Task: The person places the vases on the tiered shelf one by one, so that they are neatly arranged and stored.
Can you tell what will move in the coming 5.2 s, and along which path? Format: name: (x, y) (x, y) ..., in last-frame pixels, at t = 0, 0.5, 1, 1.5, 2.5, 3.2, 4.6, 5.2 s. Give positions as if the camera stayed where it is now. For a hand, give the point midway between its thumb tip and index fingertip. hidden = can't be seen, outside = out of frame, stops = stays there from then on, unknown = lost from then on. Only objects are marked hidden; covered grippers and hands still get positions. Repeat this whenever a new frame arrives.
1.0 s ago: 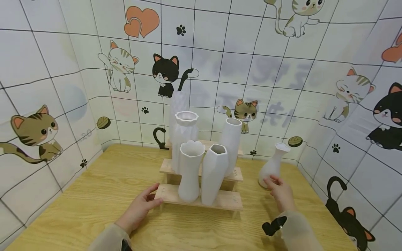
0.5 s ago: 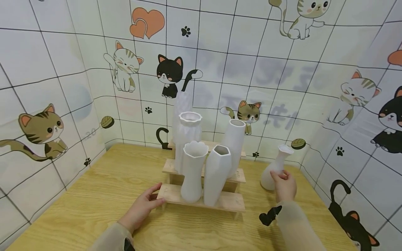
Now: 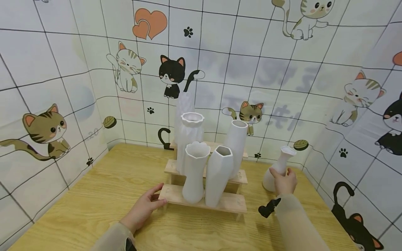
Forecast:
white bulbous vase with narrow neck and flared rim: (278, 169) (278, 169) (278, 169) (278, 169) (278, 164) (277, 142) (253, 123) (246, 120)
right hand: (284, 168) (281, 169) (282, 169) (281, 170) (281, 162) (279, 142) (254, 124) (248, 125)

